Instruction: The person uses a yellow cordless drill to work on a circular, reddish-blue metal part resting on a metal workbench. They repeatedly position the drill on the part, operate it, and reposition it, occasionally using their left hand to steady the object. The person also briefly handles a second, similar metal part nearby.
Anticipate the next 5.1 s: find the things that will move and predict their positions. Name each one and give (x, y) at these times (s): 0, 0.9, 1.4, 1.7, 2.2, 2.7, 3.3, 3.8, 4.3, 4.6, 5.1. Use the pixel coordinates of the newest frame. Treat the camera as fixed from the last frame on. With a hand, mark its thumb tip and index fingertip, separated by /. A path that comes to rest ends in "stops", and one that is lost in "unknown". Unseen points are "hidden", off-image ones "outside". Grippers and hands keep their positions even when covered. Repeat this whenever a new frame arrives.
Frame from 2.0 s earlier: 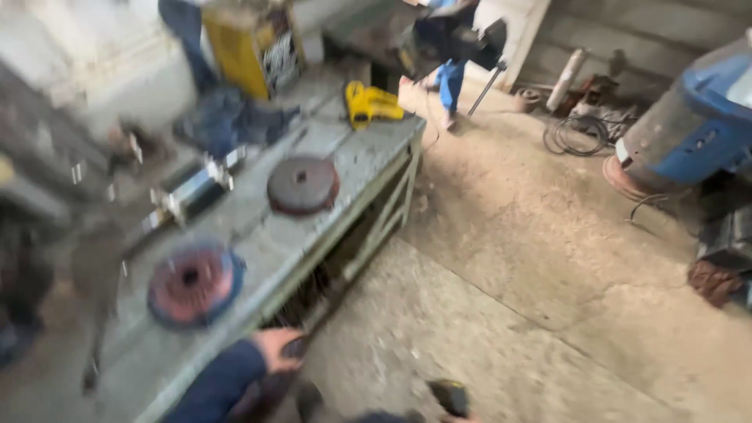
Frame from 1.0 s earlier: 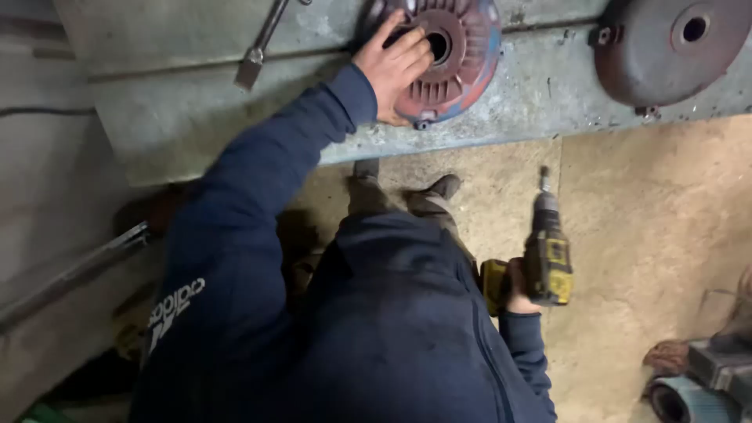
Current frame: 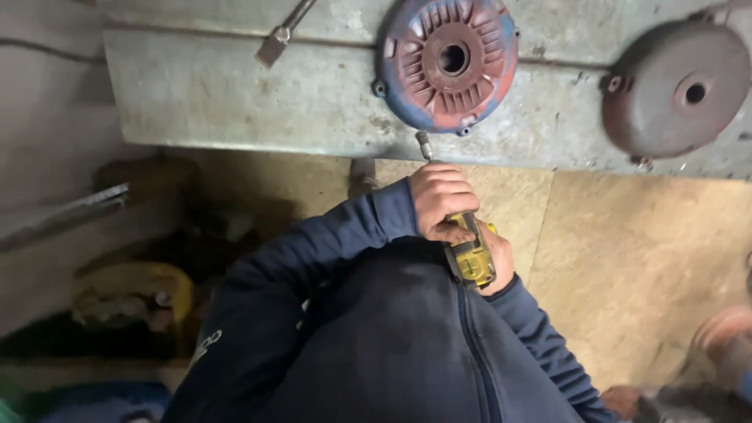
yellow and black cordless drill: (464, 237) (480, 260) (487, 247) (489, 245) (488, 239) (498, 249) (502, 236) (488, 213) (501, 217) (489, 229) (493, 270)
red and blue ribbed round motor end cover: (449, 62) (449, 62) (449, 62) (449, 62) (449, 62) (449, 62) (449, 62) (449, 62) (449, 62) (449, 62) (466, 75)
left hand: (473, 240)/(471, 206) (494, 259)/(502, 228) (504, 248)/(503, 218) (504, 244)/(503, 212) (502, 238)/(498, 212) (510, 244)/(509, 215) (513, 224)/(508, 203) (482, 201)/(488, 184) (517, 197)/(511, 195) (512, 216)/(505, 208) (450, 133)/(491, 73)
right hand: (456, 243)/(461, 225) (464, 254)/(475, 243) (474, 244)/(485, 236) (476, 241)/(485, 231) (476, 244)/(484, 229) (483, 243)/(494, 232) (492, 242)/(504, 228) (504, 237)/(506, 220) (476, 244)/(491, 231) (466, 246)/(479, 237) (480, 292)/(487, 283)

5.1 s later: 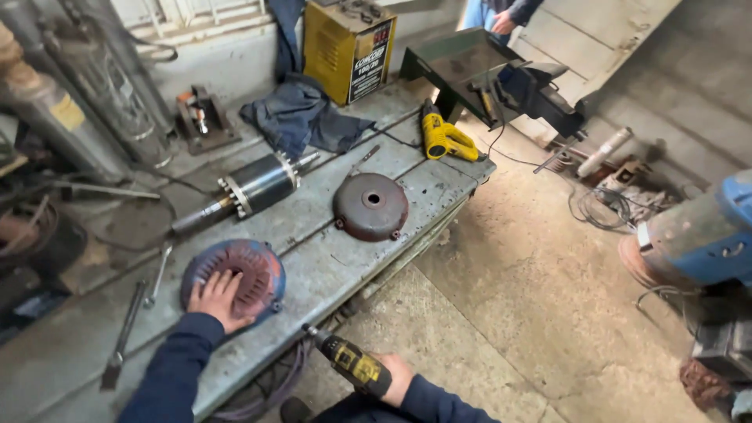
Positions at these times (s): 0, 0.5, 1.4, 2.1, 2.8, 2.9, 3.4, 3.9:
yellow and black cordless drill: (353, 363) (447, 387) (394, 383) (325, 382) (331, 378) (332, 386) (303, 400) (301, 399)
red and blue ribbed round motor end cover: (234, 283) (216, 298) (233, 304) (226, 307) (212, 317) stops
left hand: (259, 316)/(247, 270) (247, 335)/(220, 292) (198, 362)/(209, 306) (207, 369)/(226, 309) (234, 403)/(204, 363) (236, 410)/(226, 386) (285, 399)/(286, 370) (274, 393)/(277, 376)
right hand: (358, 387)/(362, 377) (456, 411)/(453, 393) (400, 401)/(395, 383) (330, 398)/(327, 381) (337, 392)/(327, 374) (337, 395)/(326, 376) (312, 414)/(306, 394) (313, 410)/(312, 393)

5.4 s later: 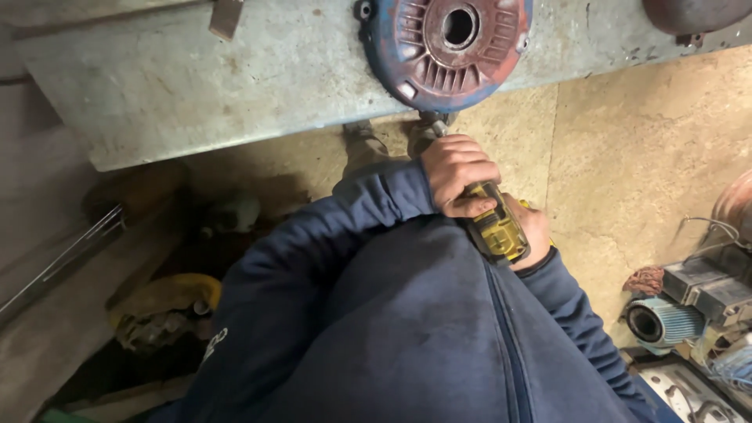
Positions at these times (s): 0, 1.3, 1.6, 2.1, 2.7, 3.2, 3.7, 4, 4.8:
yellow and black cordless drill: (489, 217) (532, 179) (541, 141) (542, 225) (519, 256) (505, 244) (493, 242) (496, 256) (530, 255)
red and blue ribbed round motor end cover: (452, 32) (452, 32) (452, 32) (452, 32) (485, 67) (479, 64) (492, 76) (499, 82) (459, 67)
left hand: (493, 209)/(490, 180) (513, 156)/(510, 143) (506, 113)/(510, 112) (549, 199)/(548, 175) (407, 118)/(479, 76) (410, 127)/(462, 71) (443, 141)/(474, 69) (423, 140)/(481, 78) (404, 131)/(402, 67)
right hand: (481, 227)/(488, 209) (523, 212)/(519, 183) (525, 184)/(513, 145) (536, 234)/(539, 200) (524, 278)/(525, 260) (502, 270)/(508, 258) (494, 268)/(502, 247) (496, 280)/(502, 263) (532, 289)/(532, 270)

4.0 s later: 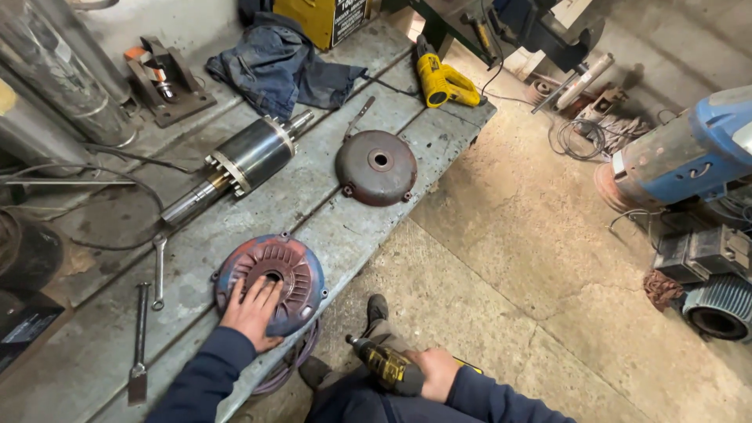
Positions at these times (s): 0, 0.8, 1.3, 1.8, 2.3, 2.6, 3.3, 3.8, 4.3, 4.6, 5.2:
yellow and black cordless drill: (389, 365) (405, 344) (418, 327) (417, 326) (384, 337) (358, 343) (350, 343) stops
red and blue ribbed round motor end cover: (270, 284) (228, 301) stops
left hand: (280, 340)/(279, 280) (263, 347)/(220, 320) outside/(288, 418) (312, 381)/(299, 378) (326, 317)/(347, 323) (317, 314)/(325, 315) (317, 315)/(320, 318) stops
right hand: (401, 384)/(401, 365) (426, 365)/(419, 350) (437, 336)/(423, 323) (432, 337)/(420, 323) (384, 352)/(375, 333) (358, 354)/(355, 340) stops

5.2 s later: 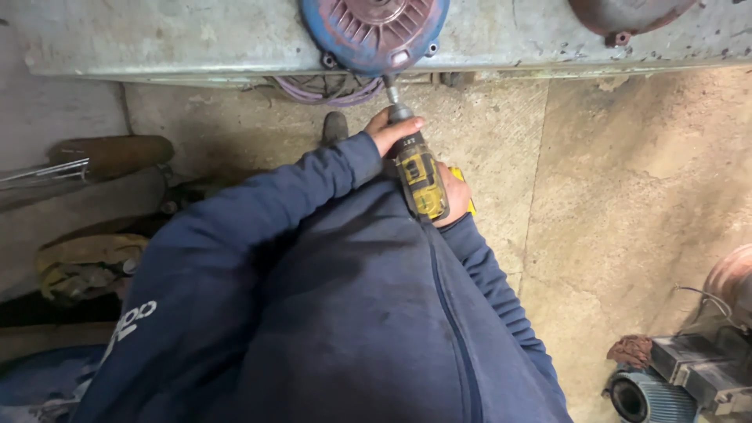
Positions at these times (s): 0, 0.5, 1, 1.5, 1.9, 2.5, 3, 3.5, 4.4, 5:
left hand: (420, 121)/(414, 122) (422, 119)/(418, 122) (418, 121)/(415, 122) (418, 118)/(417, 120) (414, 120)/(412, 121) (412, 118)/(414, 124) (412, 115)/(415, 117) (409, 113)/(412, 117) (401, 120)/(408, 134) (403, 119)/(409, 128)
right hand: (412, 181)/(423, 166) (411, 182)/(423, 164) (411, 183)/(424, 163) (410, 181)/(423, 164) (410, 183)/(422, 164) (408, 184)/(419, 167) (425, 169)/(428, 154) (426, 184)/(444, 154) (423, 206)/(441, 150) (424, 202)/(443, 148)

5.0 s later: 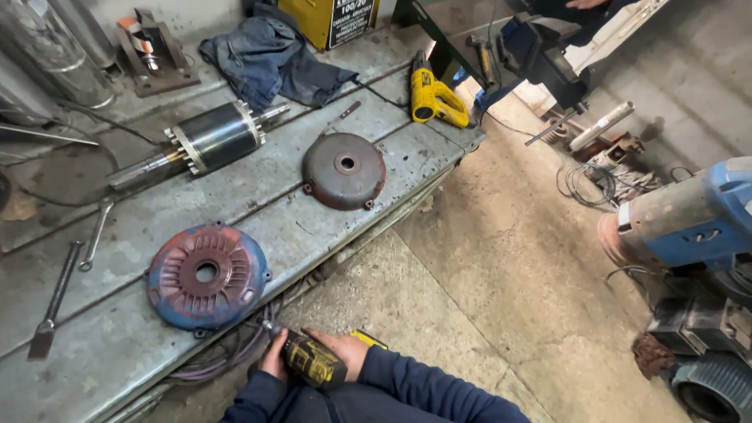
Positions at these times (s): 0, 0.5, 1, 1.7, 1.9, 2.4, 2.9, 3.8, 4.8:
yellow and black cordless drill: (310, 358) (310, 359) (310, 357) (310, 346) (311, 344) (310, 346) (308, 348) (312, 339) (312, 335)
left hand: (284, 329)/(296, 330) (280, 331)/(292, 332) (276, 333)/(294, 332) (285, 328)/(292, 326) (284, 328)/(291, 326) (285, 326)/(296, 322) (285, 327)/(296, 324) (289, 320)/(298, 317) (289, 316)/(299, 312)
right hand: (321, 376)/(306, 329) (321, 373)/(304, 328) (319, 370)/(301, 332) (316, 366)/(303, 321) (317, 363)/(306, 318) (316, 364)/(306, 318) (312, 363)/(305, 319) (317, 357)/(310, 310) (315, 352)/(309, 308)

